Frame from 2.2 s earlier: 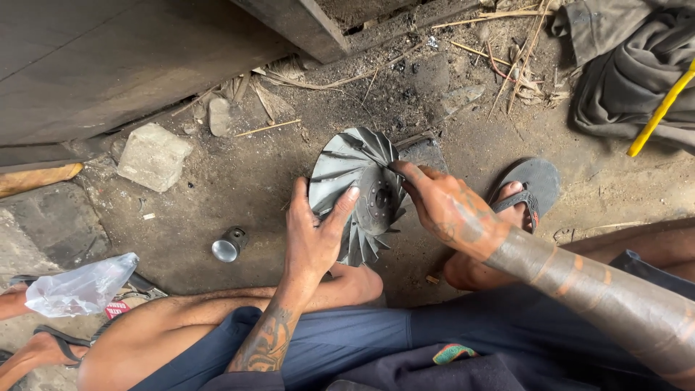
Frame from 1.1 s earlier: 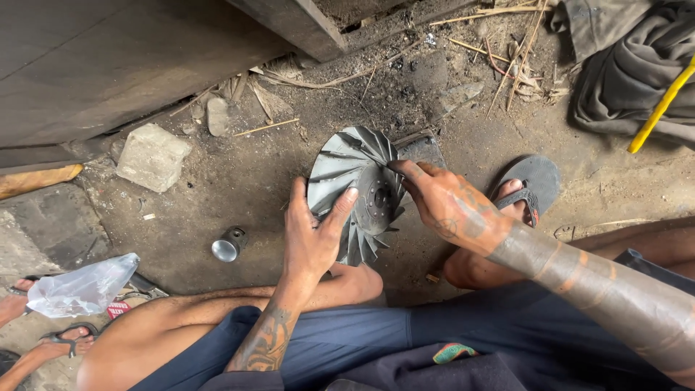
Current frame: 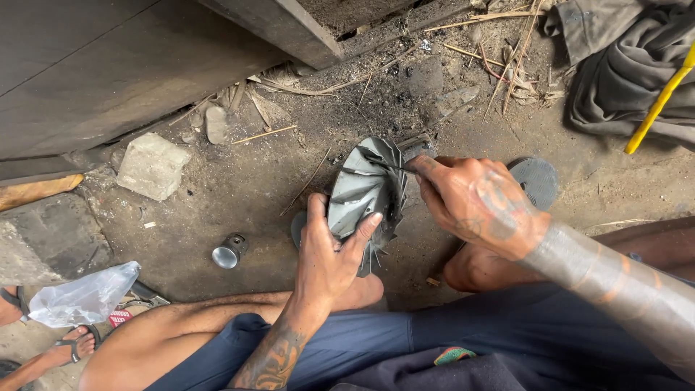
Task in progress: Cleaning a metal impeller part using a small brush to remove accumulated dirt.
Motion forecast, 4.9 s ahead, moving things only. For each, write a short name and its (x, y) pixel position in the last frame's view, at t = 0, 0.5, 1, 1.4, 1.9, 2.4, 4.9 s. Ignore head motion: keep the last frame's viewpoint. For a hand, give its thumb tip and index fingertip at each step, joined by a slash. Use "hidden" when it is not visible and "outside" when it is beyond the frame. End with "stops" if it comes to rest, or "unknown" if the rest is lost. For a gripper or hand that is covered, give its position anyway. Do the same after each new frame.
thin metal pick: (397, 168) (402, 174) (384, 159) (408, 176) (392, 167) hidden (449, 209)
left hand: (380, 212)/(331, 195) (390, 217)/(348, 207) (399, 231)/(357, 213) (375, 219)/(332, 200) (375, 221)/(336, 202) (378, 221)/(338, 205) (377, 234)/(346, 223)
right hand: (422, 175)/(422, 182) (425, 188)/(420, 193) (418, 170)/(411, 174) (431, 188)/(423, 173) (419, 188)/(400, 181) (455, 164)/(452, 149) outside

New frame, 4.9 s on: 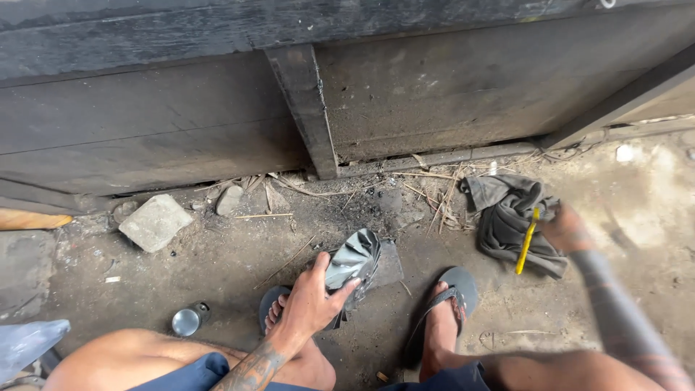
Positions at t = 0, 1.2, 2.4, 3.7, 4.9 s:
small yellow brush: (527, 241) (662, 281) (403, 215) (371, 253) (362, 245)
left hand: (357, 282)/(334, 273) (369, 292)/(341, 281) (356, 279)/(331, 255) stops
right hand: (538, 217)/(558, 203) (658, 263)/(633, 258) (421, 232)/(419, 222) (379, 265)/(380, 264) (371, 262)/(372, 261)

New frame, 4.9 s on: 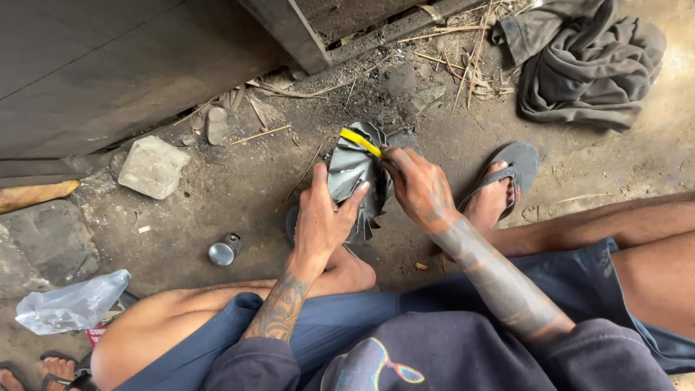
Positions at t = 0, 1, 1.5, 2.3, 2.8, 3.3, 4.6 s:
small yellow brush: (368, 147) (366, 145) (367, 142) (386, 158) (379, 161) (379, 155) (374, 154)
left hand: (365, 185)/(333, 172) (359, 185)/(326, 171) (360, 183)/(321, 166) (360, 191)/(328, 179) (367, 196)/(337, 186) (366, 193)/(334, 179) (352, 189)/(316, 168)
right hand: (383, 164)/(385, 163) (383, 165)/(383, 165) (383, 161)/(386, 160) (409, 172)/(401, 165) (399, 176)/(398, 176) (400, 165)/(401, 173) (393, 168)/(399, 178)

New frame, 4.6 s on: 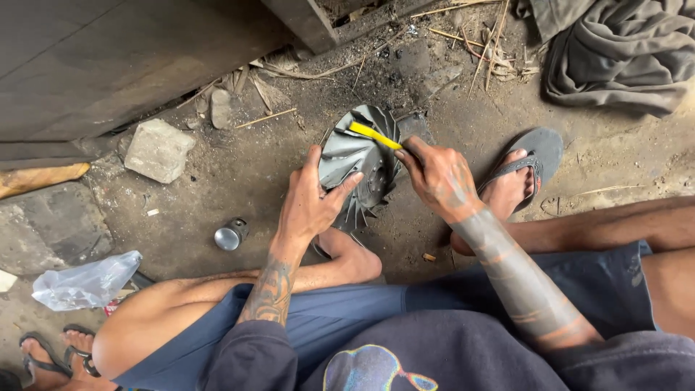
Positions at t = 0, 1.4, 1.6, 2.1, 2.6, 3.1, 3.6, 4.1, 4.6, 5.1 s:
gray finned metal impeller: (357, 161) (361, 161) (357, 160) (359, 160) (360, 160) (375, 170) (385, 170) (373, 165) (359, 163) (369, 161)
small yellow brush: (380, 138) (433, 147) (415, 157) (430, 140) (400, 153) (412, 145) (438, 154) (400, 151) (417, 154) (427, 139)
left hand: (355, 176)/(318, 153) (358, 182)/(326, 161) (359, 185)/(326, 162) (359, 179)/(325, 157) (365, 184)/(323, 159) (376, 203)/(345, 177) (391, 202)/(361, 181) (377, 191)/(346, 172) (359, 181)/(321, 158) (371, 184)/(341, 162)
right hand: (400, 154)/(407, 165) (451, 157)/(457, 172) (426, 157)/(437, 178) (440, 143)/(446, 162) (414, 169)/(416, 181) (430, 155)/(434, 169) (462, 164)/(466, 180) (416, 168)/(418, 176) (432, 164)/(438, 182) (442, 157)/(448, 166)

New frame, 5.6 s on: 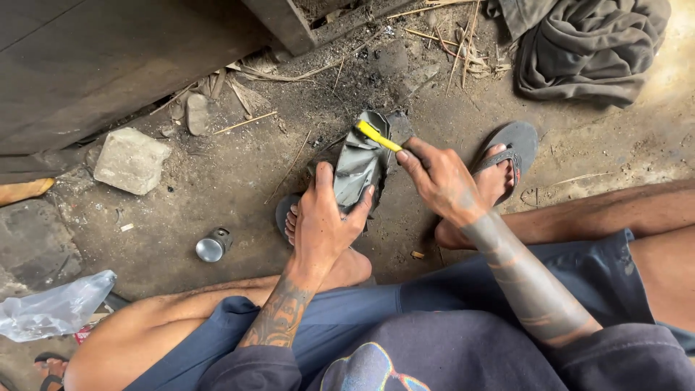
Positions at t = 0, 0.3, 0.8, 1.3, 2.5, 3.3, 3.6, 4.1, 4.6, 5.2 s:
gray finned metal impeller: (361, 165) (359, 163) (350, 161) (346, 160) (368, 168) (356, 162) stops
small yellow brush: (383, 140) (411, 156) (396, 148) (399, 147) (410, 165) (379, 139) (372, 123) (365, 125) (376, 139) (376, 139)
left hand: (369, 190)/(336, 175) (365, 184)/(332, 169) (354, 181)/(318, 162) (347, 188)/(312, 162) (366, 204)/(340, 178) (360, 190)/(330, 168) (351, 186)/(324, 157) (352, 186)/(327, 156) (355, 187)/(330, 157) (357, 185)/(329, 157)
right hand: (406, 153)/(407, 166) (427, 164)/(431, 172) (412, 156)/(416, 170) (412, 154)/(422, 170) (423, 170)/(423, 169) (396, 146)/(400, 153) (390, 131)/(399, 141) (382, 140)/(389, 153) (386, 153)/(391, 166) (385, 153)/(392, 166)

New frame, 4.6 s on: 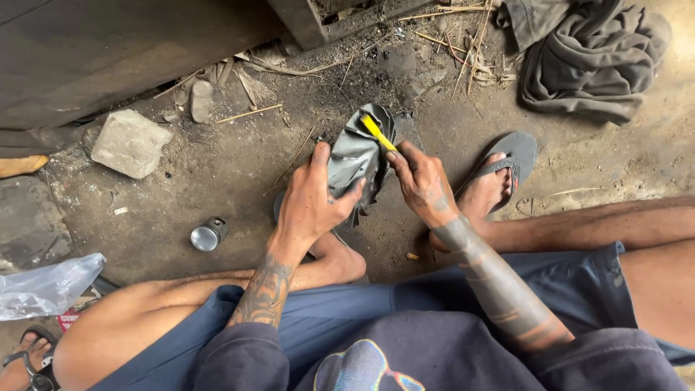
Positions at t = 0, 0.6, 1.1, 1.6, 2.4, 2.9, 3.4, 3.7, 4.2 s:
gray finned metal impeller: (361, 159) (360, 158) (354, 155) (364, 154) (366, 159) (360, 152) (365, 153) (362, 154) (397, 164)
small yellow brush: (382, 138) (383, 138) (363, 101) (431, 136) (382, 138) (379, 137) (385, 140) (381, 138) (428, 159)
left hand: (360, 183)/(337, 152) (363, 182)/(336, 152) (357, 184)/(328, 155) (363, 188)/(335, 163) (370, 190)/(341, 170) (361, 183)/(332, 162) (364, 190)/(339, 162) (363, 185)/(337, 161) (397, 197)/(377, 174)
right hand: (392, 152)/(395, 165) (391, 152)/(396, 166) (376, 120)/(392, 139) (441, 155)/(438, 150) (396, 150)/(395, 153) (390, 150)/(391, 150) (397, 154)/(400, 157) (394, 155)/(398, 160) (442, 176)/(449, 176)

